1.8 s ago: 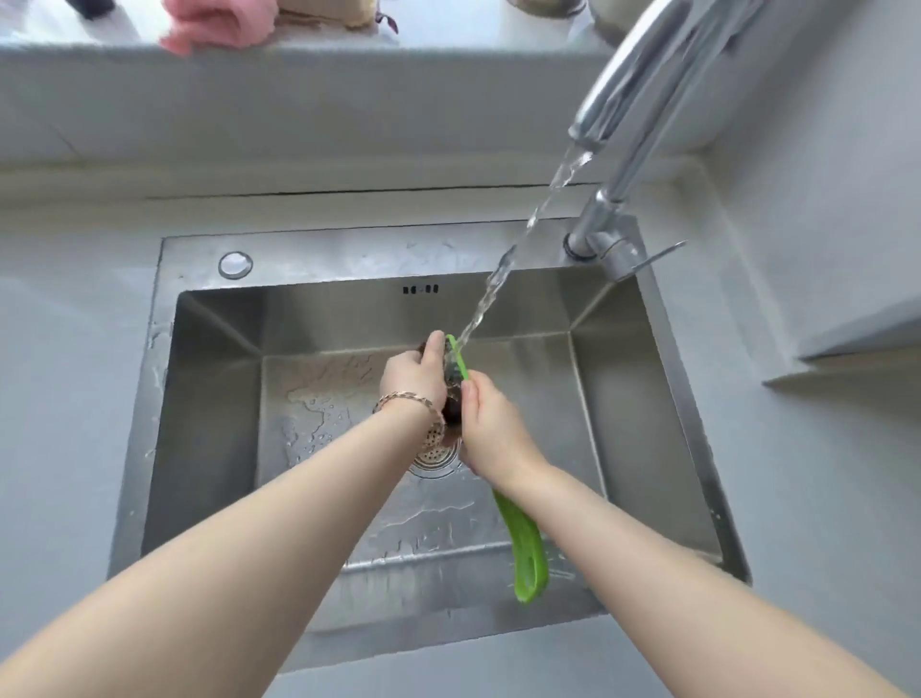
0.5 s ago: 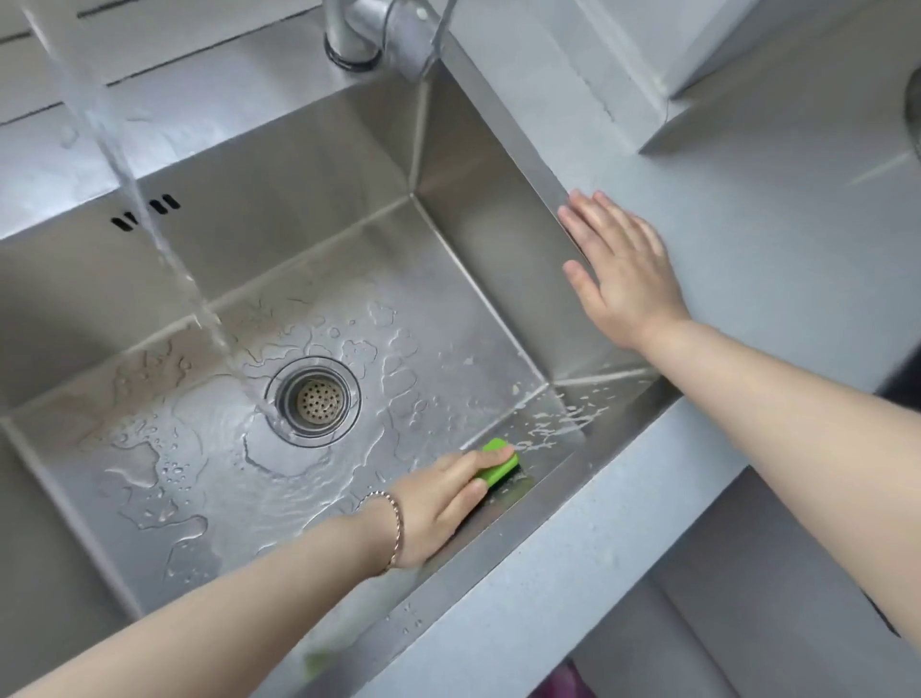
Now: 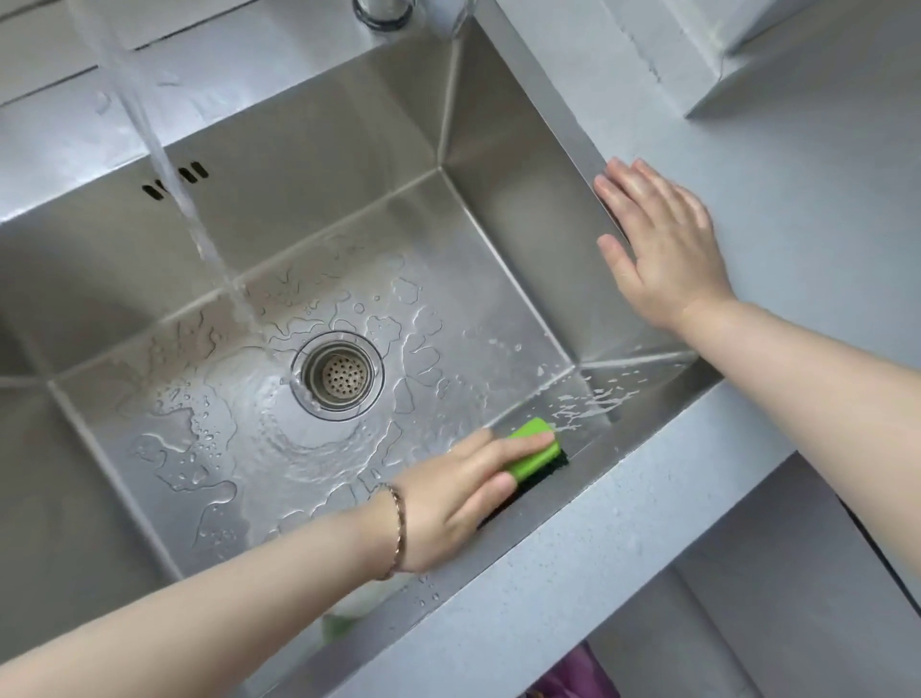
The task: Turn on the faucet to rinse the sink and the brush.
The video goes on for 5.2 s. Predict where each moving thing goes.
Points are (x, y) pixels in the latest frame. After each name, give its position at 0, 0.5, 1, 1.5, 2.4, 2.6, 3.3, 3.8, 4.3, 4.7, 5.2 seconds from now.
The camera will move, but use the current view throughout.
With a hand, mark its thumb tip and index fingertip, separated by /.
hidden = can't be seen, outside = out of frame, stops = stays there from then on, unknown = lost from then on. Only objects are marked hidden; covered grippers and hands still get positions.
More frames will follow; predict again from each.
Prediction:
green scrub brush with black bristles: (449, 515) (437, 505) (487, 469) (393, 429) (268, 436) (390, 443) (485, 432) (511, 433) (538, 414) (471, 394) (564, 410)
left hand: (510, 479)/(550, 436) (504, 468)/(539, 436) (546, 428)/(575, 397) (430, 313)/(404, 312) (258, 270)/(230, 297) (435, 323)/(409, 319) (554, 389)/(518, 394) (578, 396)/(544, 400) (604, 376)/(575, 381) (536, 346)/(504, 345) (662, 375)/(630, 363)
right hand: (603, 233)/(601, 178) (605, 230)/(602, 177) (606, 230)/(599, 178) (610, 235)/(600, 188) (607, 244)/(597, 202) (608, 244)/(598, 199) (608, 237)/(599, 181) (610, 236)/(597, 182) (620, 226)/(596, 182) (619, 228)/(594, 185) (631, 213)/(593, 182)

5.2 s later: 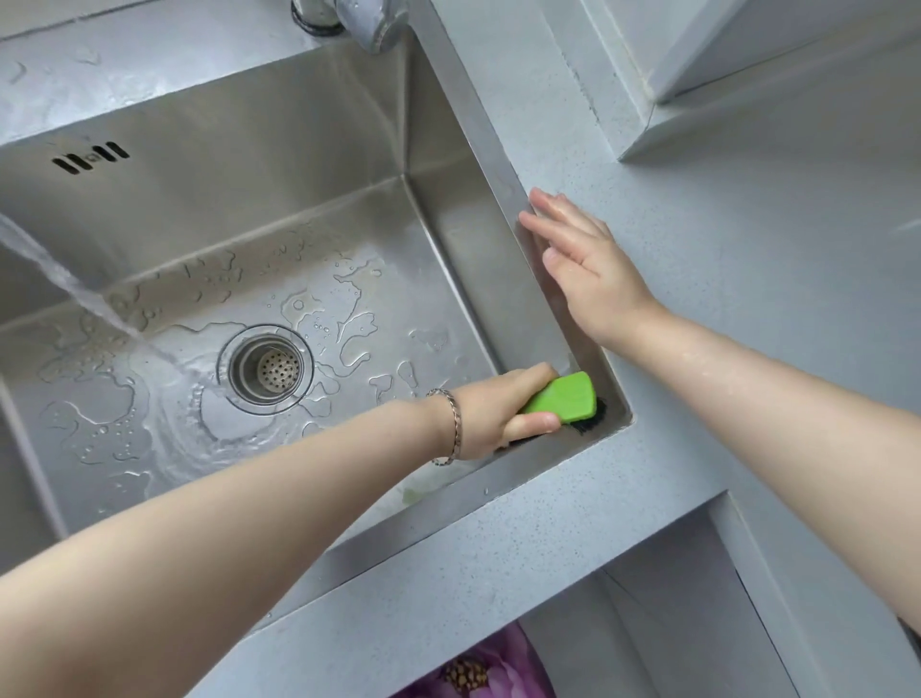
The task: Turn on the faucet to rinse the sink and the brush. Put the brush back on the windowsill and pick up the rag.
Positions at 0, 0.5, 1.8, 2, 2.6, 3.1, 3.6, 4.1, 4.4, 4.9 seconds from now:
green scrub brush with black bristles: (460, 439) (448, 429) (264, 422) (259, 412) (222, 383) (419, 134) (374, 59) (409, 249) (340, 338) outside
chrome faucet lever handle: (386, 23) (386, 23) (386, 23) (386, 23) (386, 23) (386, 23) outside outside stops
left hand: (560, 419)/(539, 401) (524, 407)/(516, 383) (344, 358)/(301, 346) (266, 302)/(259, 318) (14, 200)/(111, 246) (31, 285)/(60, 287) outside outside outside outside
right hand: (550, 250)/(518, 214) (542, 256)/(514, 212) (463, 288)/(441, 246) (247, 368)/(292, 295) (62, 281)/(100, 268) outside outside (313, 239)/(334, 185) (216, 326)/(262, 320) unknown

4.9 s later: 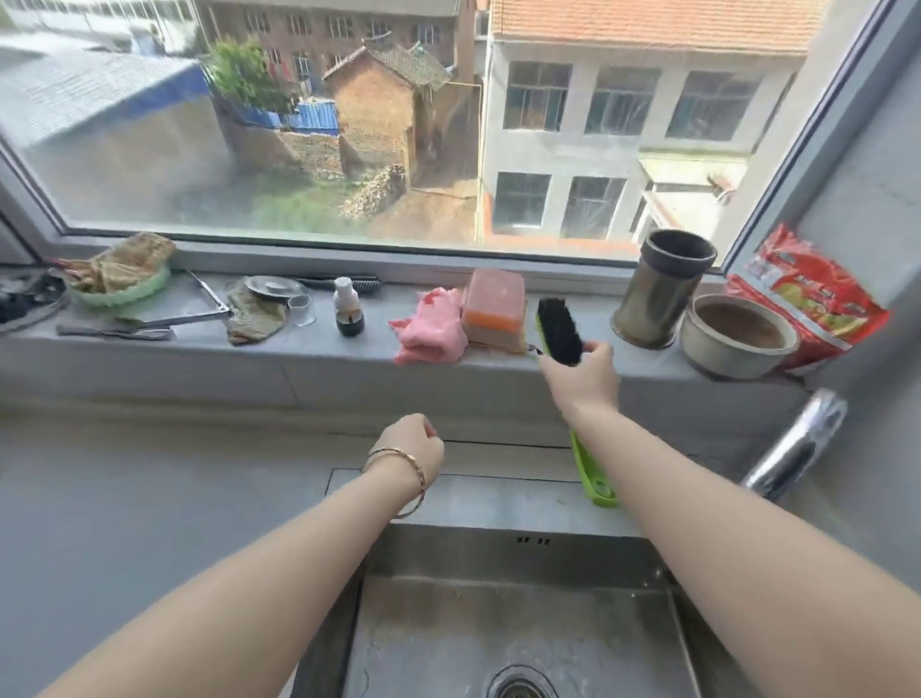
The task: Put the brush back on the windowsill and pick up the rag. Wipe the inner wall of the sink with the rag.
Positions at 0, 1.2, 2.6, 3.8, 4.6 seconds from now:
green scrub brush with black bristles: (577, 400) (550, 358) stops
pink rag: (432, 328) (449, 497) (401, 477) outside (778, 601)
left hand: (425, 436)/(434, 435) (466, 421)/(477, 426) (202, 570)/(220, 551) outside (600, 649)/(608, 631)
right hand: (540, 352)/(571, 349) (432, 480)/(444, 478) (349, 480)/(353, 452) outside (739, 595)/(748, 574)

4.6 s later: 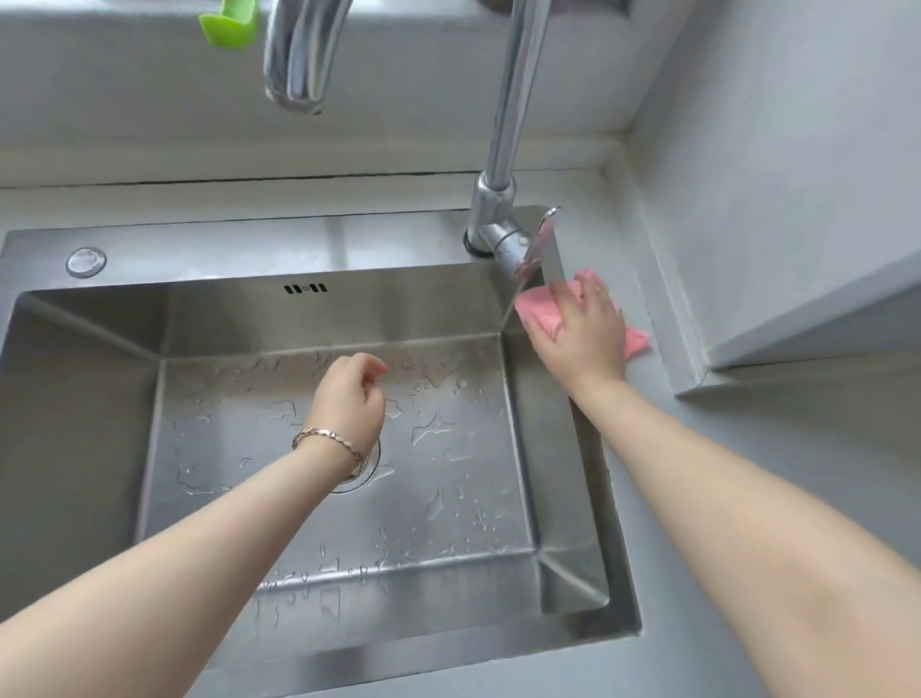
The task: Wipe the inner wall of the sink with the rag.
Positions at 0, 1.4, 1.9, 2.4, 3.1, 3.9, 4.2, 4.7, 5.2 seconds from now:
pink rag: (576, 317) (402, 388) (455, 426) (392, 444) (345, 519) (279, 382) (207, 377) (304, 450) (194, 483)
left hand: (362, 385)/(379, 369) (222, 410)/(238, 398) (242, 444)/(262, 430) (242, 448)/(263, 436) (191, 429)/(216, 416) (28, 402)/outside (20, 396)/outside (25, 400)/outside (24, 386)/outside
right hand: (525, 313)/(550, 295) (367, 385)/(392, 355) (469, 376)/(496, 365) (369, 455)/(360, 417) (345, 492)/(348, 495) (242, 395)/(250, 373) (178, 403)/(160, 372) (327, 494)/(306, 503) (141, 511)/(144, 481)

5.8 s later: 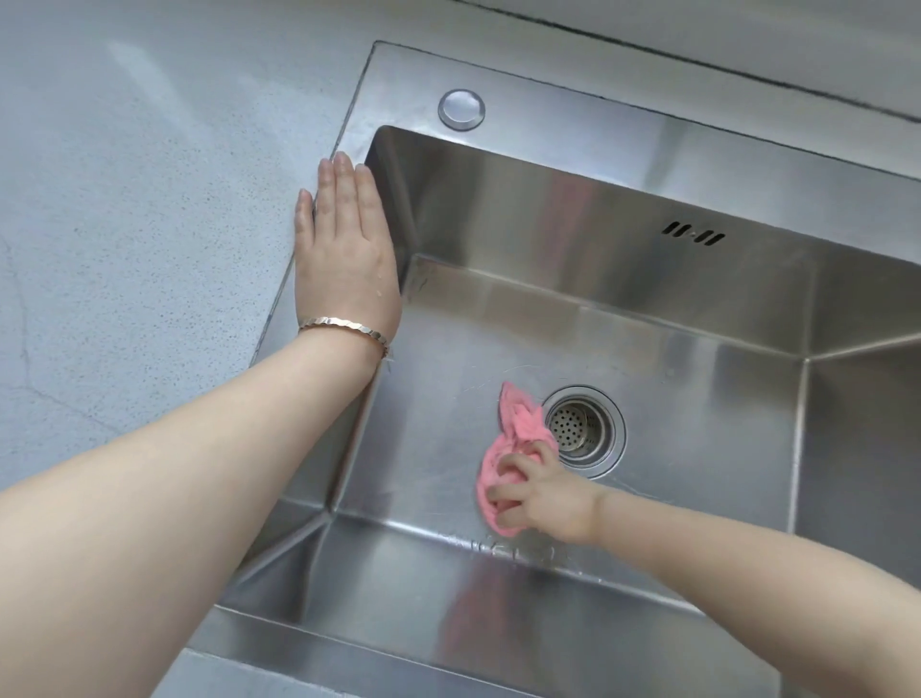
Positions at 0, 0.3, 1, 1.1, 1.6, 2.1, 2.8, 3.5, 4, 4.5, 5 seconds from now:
pink rag: (514, 458) (589, 437) (704, 428) (721, 432) (768, 423) (702, 437) (684, 421) (586, 439) (626, 434) (711, 424) (596, 437)
left hand: (360, 247)/(346, 150) (433, 311)/(454, 234) (664, 392)/(658, 387) (686, 387)/(672, 371) (706, 368)/(716, 409) (835, 462)/(739, 441) unknown
right hand: (558, 542)/(525, 535) (634, 505)/(608, 499) (724, 488)/(715, 481) (724, 466)/(702, 474) (736, 382)/(750, 377) (713, 387)/(633, 399) (633, 338)/(667, 374) (579, 405)/(569, 407) (726, 353)/(645, 361) (649, 307)/(728, 375) (588, 393)/(588, 406)

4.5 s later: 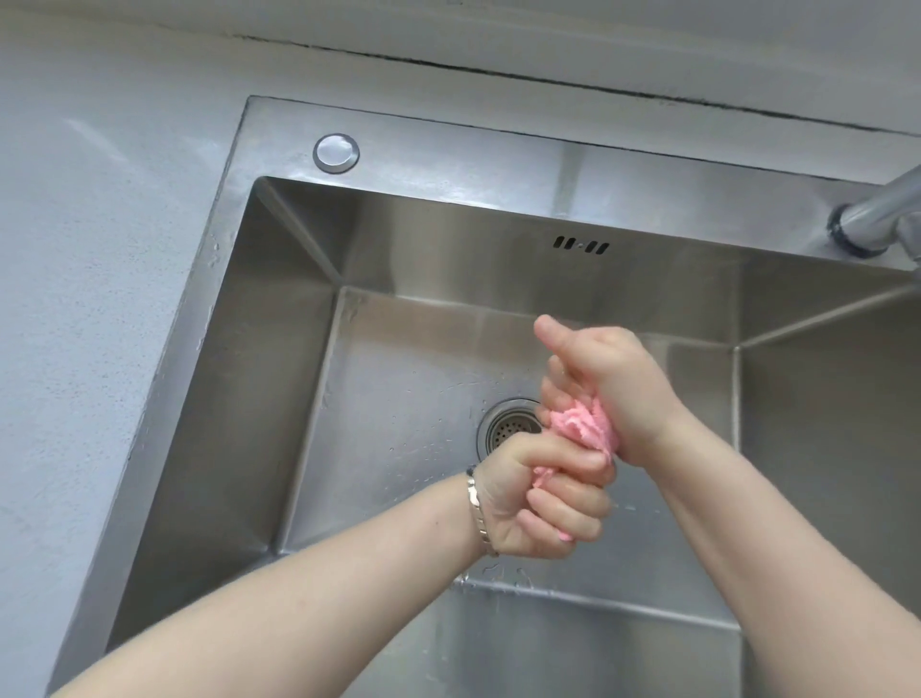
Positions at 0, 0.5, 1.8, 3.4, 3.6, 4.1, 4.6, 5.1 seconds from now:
pink rag: (578, 439) (528, 450) (577, 458) (685, 288) (608, 305) (661, 321) (714, 338) (457, 248)
right hand: (514, 329)/(590, 389) (520, 406)/(517, 420) (710, 469)/(687, 494) (590, 258)/(583, 266) (585, 310)/(557, 300) unknown

